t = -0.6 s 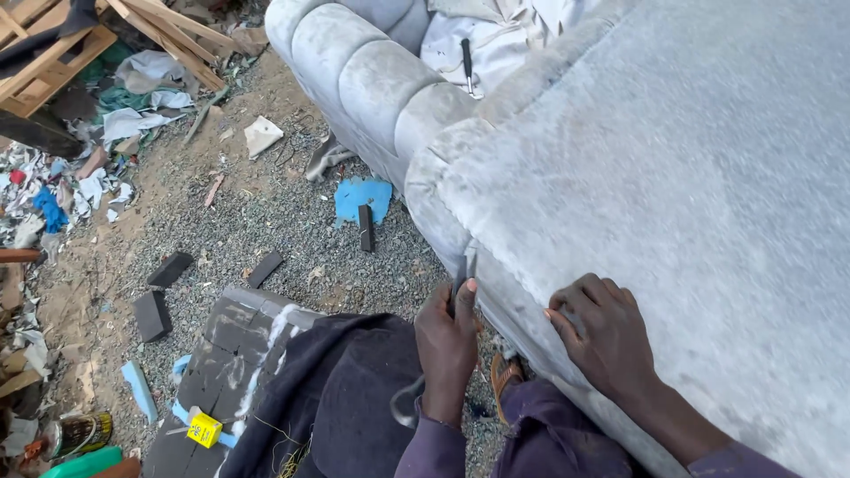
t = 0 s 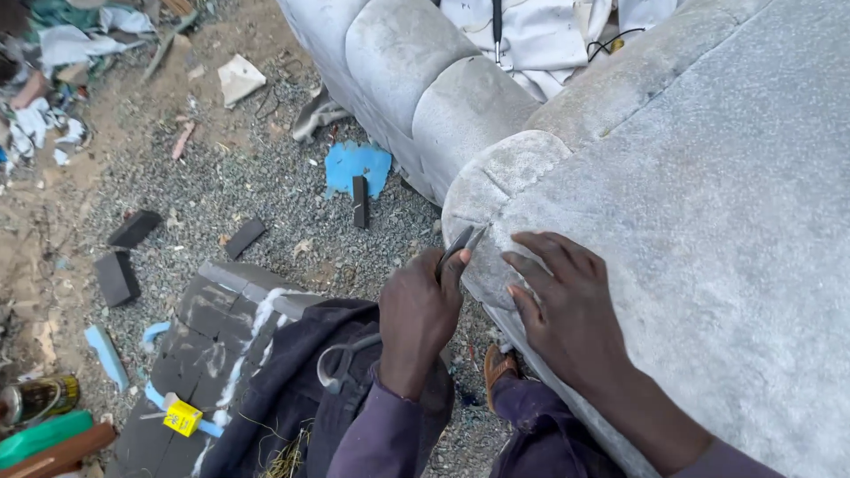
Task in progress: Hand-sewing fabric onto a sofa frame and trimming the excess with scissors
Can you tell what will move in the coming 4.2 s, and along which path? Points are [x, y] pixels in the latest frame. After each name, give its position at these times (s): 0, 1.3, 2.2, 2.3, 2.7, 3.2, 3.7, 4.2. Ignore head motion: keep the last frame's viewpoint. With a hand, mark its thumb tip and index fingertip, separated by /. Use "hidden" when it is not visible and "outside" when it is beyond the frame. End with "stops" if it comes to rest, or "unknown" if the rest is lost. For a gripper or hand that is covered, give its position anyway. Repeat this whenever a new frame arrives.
large black tailor's scissors: [414, 295] [438, 281] [385, 259] [382, 255] [439, 275] [460, 234] [668, 197] [569, 242]
left hand: [469, 253]/[451, 285] [475, 249]/[473, 265] [480, 230]/[444, 254] [481, 222]/[442, 252] [472, 245]/[470, 252] [520, 207]/[490, 234] [599, 246]/[595, 236] [553, 287]/[573, 293]
right hand: [516, 290]/[506, 257] [522, 269]/[522, 226] [510, 261]/[506, 220] [511, 263]/[506, 221] [516, 261]/[529, 214] [576, 190]/[572, 206] [690, 175]/[646, 179] [651, 131]/[619, 132]

